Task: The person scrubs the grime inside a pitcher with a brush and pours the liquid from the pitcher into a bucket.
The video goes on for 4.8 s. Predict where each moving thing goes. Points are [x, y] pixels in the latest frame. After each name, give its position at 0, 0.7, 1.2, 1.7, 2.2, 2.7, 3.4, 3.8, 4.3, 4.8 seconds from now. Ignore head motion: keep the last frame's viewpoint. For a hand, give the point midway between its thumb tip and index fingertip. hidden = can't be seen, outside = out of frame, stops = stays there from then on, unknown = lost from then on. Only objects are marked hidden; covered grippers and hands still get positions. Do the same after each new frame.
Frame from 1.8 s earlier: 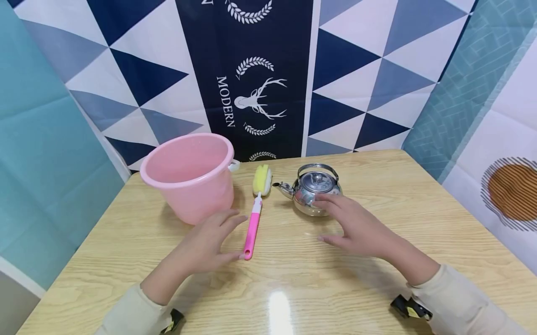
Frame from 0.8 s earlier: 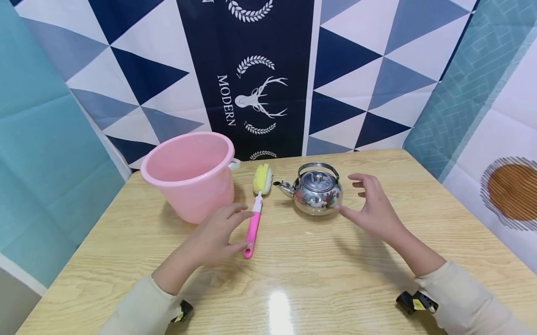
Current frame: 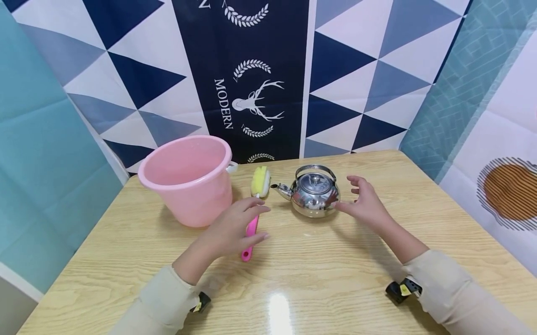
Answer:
left hand: [277, 222] [291, 217] [299, 216] [306, 209] [313, 206] [322, 199] [327, 188] stops
right hand: [350, 190] [345, 189] [341, 189] stops

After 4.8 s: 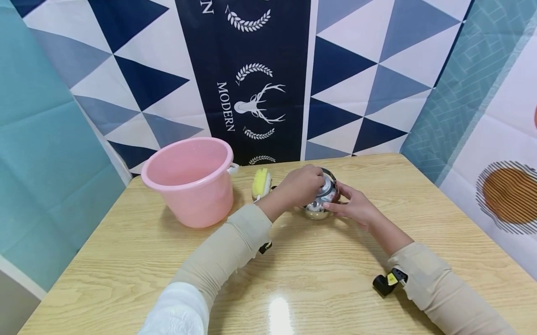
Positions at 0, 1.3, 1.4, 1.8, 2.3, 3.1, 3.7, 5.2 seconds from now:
steel teapot lid: [322, 185] [326, 186] [326, 189] [323, 202] [325, 222] [319, 240] [317, 238] [313, 237]
left hand: [328, 188] [332, 193] [332, 195] [327, 206] [330, 227] [321, 241] [321, 239] [346, 209]

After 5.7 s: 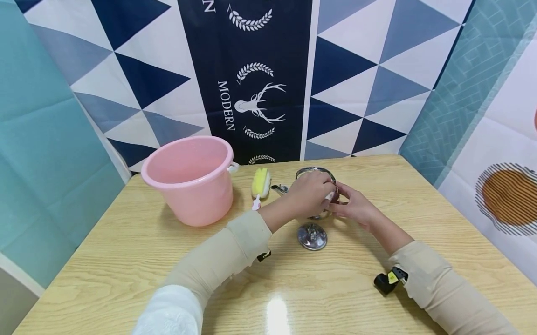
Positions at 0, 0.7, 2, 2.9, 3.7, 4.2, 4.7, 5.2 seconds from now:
steel tea strainer basket: hidden hidden [320, 184] [320, 179] [319, 175] [317, 180] [311, 188] [303, 197]
left hand: [339, 196] [338, 197] [325, 197] [328, 194] [327, 191] [326, 196] [319, 206] [310, 217]

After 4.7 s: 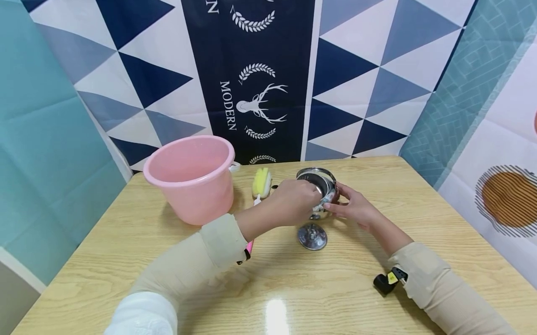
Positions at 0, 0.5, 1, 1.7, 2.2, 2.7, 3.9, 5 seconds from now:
steel tea strainer basket: [311, 188] [303, 197] [301, 208] [298, 219] [294, 222] [292, 223] [288, 226] [286, 227]
left hand: [319, 206] [310, 216] [305, 225] [300, 234] [294, 235] [294, 235] [286, 235] [271, 231]

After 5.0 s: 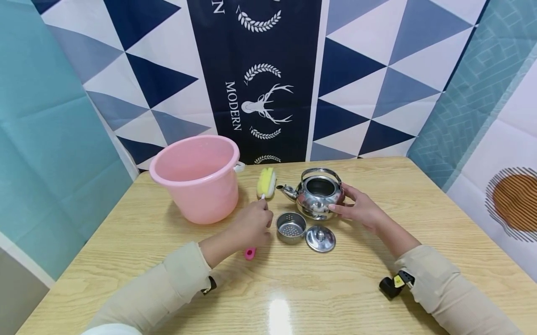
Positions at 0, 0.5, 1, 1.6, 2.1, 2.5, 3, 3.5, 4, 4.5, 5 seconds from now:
sponge brush with pink handle: [262, 200] [261, 207] [258, 208] [259, 200] [257, 197] [253, 193] [257, 187] [259, 182] [264, 183] [273, 181] [283, 172]
left hand: [276, 232] [270, 231] [262, 227] [259, 215] [256, 216] [254, 211] [260, 200] [262, 193] [266, 190] [267, 183] [279, 169]

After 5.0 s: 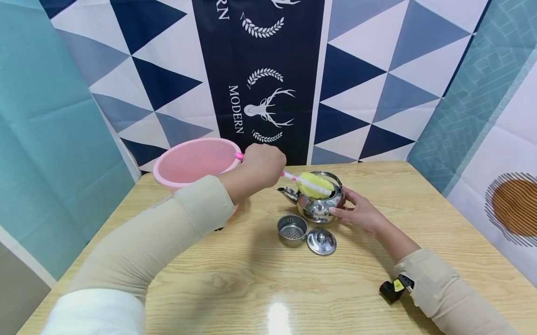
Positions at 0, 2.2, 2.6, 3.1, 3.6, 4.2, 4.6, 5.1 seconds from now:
sponge brush with pink handle: [285, 174] [303, 178] [304, 178] [306, 175] [308, 179] [308, 182] [310, 179] [316, 176]
left hand: [281, 172] [306, 171] [306, 168] [309, 169] [312, 176] [316, 168] stops

